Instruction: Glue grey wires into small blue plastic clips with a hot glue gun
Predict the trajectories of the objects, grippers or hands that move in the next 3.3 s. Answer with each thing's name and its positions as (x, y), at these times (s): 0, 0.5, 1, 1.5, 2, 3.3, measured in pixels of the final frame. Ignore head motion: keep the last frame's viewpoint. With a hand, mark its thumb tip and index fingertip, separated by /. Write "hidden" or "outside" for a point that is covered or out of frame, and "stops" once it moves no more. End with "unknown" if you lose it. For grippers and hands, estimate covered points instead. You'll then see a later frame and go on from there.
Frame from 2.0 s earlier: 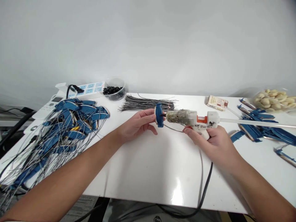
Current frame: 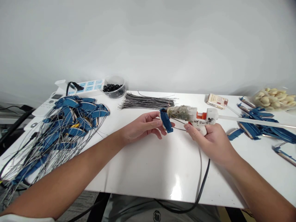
right hand: (186, 126)/(196, 141) (186, 126)/(197, 140) (186, 126)/(200, 140) (187, 125)/(198, 138) (188, 126)/(197, 137) (196, 124)/(193, 133)

